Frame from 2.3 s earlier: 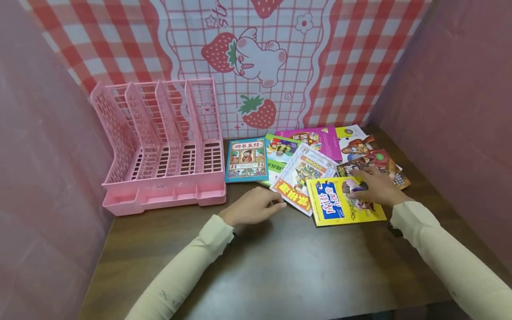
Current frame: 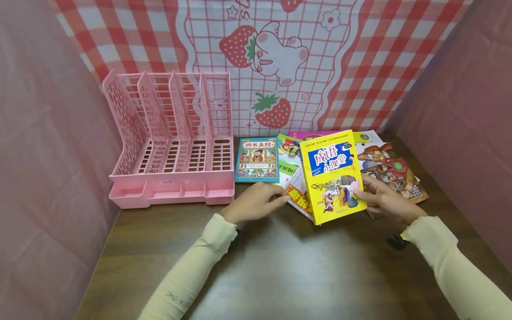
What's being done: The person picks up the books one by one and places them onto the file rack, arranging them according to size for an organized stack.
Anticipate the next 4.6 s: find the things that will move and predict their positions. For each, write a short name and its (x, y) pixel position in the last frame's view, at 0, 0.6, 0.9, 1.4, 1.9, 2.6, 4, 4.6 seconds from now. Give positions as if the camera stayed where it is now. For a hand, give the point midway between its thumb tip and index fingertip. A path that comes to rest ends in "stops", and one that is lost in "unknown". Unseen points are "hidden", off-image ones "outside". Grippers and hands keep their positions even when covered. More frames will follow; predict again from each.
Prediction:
yellow book with blue title panel: (334, 176) (311, 172) (300, 173) (293, 170) (268, 146) (231, 125) (203, 118) (180, 118)
left hand: (292, 201) (301, 205) (301, 202) (295, 194) (274, 174) (249, 155) (217, 150) (194, 149)
right hand: (353, 182) (329, 179) (320, 178) (308, 179) (294, 186) (258, 182) (237, 170) (239, 168)

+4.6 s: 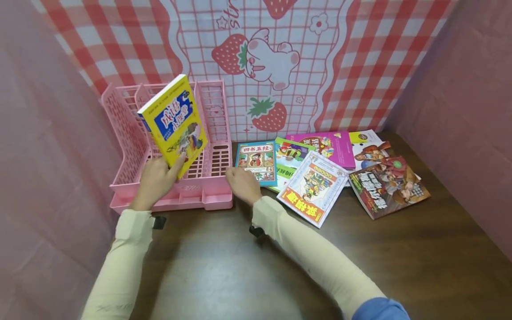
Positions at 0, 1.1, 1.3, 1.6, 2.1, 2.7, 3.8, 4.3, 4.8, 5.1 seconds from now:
yellow book with blue title panel: (175, 127) (131, 129) (134, 130) (139, 130) (155, 142) (156, 139) (166, 143) stops
left hand: (190, 156) (148, 160) (149, 159) (151, 157) (153, 148) (155, 148) (173, 154) (214, 151) (240, 156) (256, 162)
right hand: (235, 173) (235, 175) (236, 175) (236, 175) (235, 174) (235, 175) (235, 174) (236, 168) (259, 166) (274, 166)

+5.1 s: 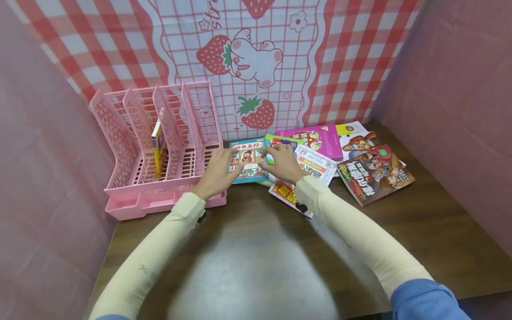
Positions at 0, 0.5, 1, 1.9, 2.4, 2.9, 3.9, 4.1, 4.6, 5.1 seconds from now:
dark brown illustrated book: (374, 174) (374, 174) (374, 174) (378, 182) (384, 189) (398, 177) (360, 148) (352, 149) (329, 152) (310, 154)
left hand: (246, 158) (261, 163) (275, 172) (282, 181) (281, 184) (281, 183) (282, 185) (282, 185) (282, 185) (290, 190)
right hand: (265, 161) (294, 159) (338, 153) (389, 173) (408, 177) (425, 172) (386, 162) (376, 161) (351, 160) (333, 162)

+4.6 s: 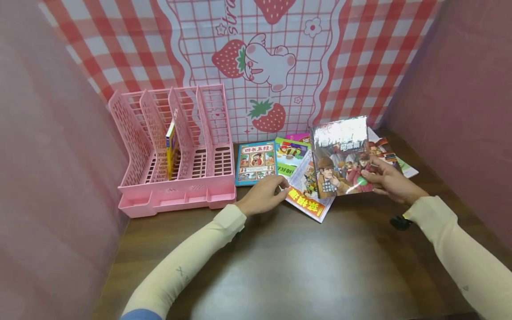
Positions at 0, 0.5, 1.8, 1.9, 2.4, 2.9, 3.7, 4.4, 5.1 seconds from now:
dark brown illustrated book: (342, 157) (323, 158) (281, 157) (272, 152) (236, 145) (205, 136) (196, 134) (163, 138) (151, 134)
left hand: (293, 189) (300, 193) (273, 193) (270, 189) (242, 182) (220, 171) (208, 169) (173, 176) (157, 172)
right hand: (363, 166) (344, 167) (305, 175) (300, 179) (274, 189) (244, 176) (233, 170) stops

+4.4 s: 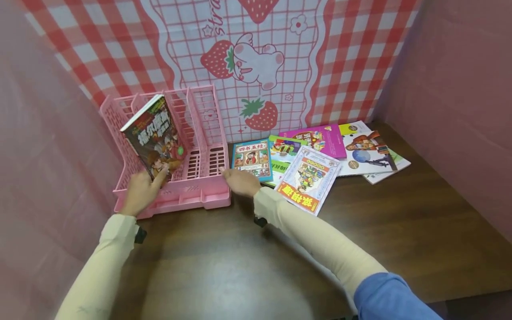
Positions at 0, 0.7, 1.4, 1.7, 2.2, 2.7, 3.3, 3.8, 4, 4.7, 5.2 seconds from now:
dark brown illustrated book: (154, 140) (143, 137) (152, 138) (160, 140) (151, 136) (156, 144) stops
left hand: (168, 178) (151, 174) (156, 167) (162, 160) (160, 155) (157, 157) (177, 154) (214, 150) (228, 153) (259, 160) (272, 166)
right hand: (226, 169) (227, 169) (228, 169) (228, 169) (232, 176) (233, 177) (236, 173) (240, 161) (249, 158) (289, 151) (310, 151)

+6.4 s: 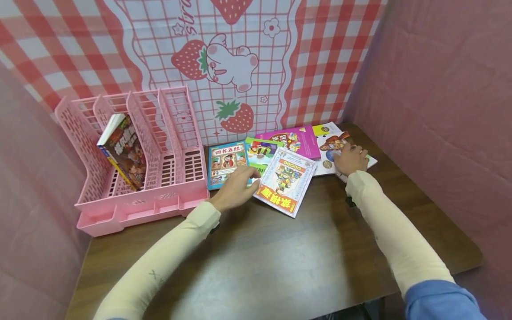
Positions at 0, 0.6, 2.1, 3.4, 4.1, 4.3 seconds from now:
white book with orange title banner: (285, 181) (285, 181) (282, 157) (255, 144) (254, 144) (250, 141)
left hand: (265, 180) (265, 183) (245, 168) (266, 172) (263, 172) (260, 167)
right hand: (344, 150) (327, 155) (317, 161) (274, 172) (267, 180) (273, 177)

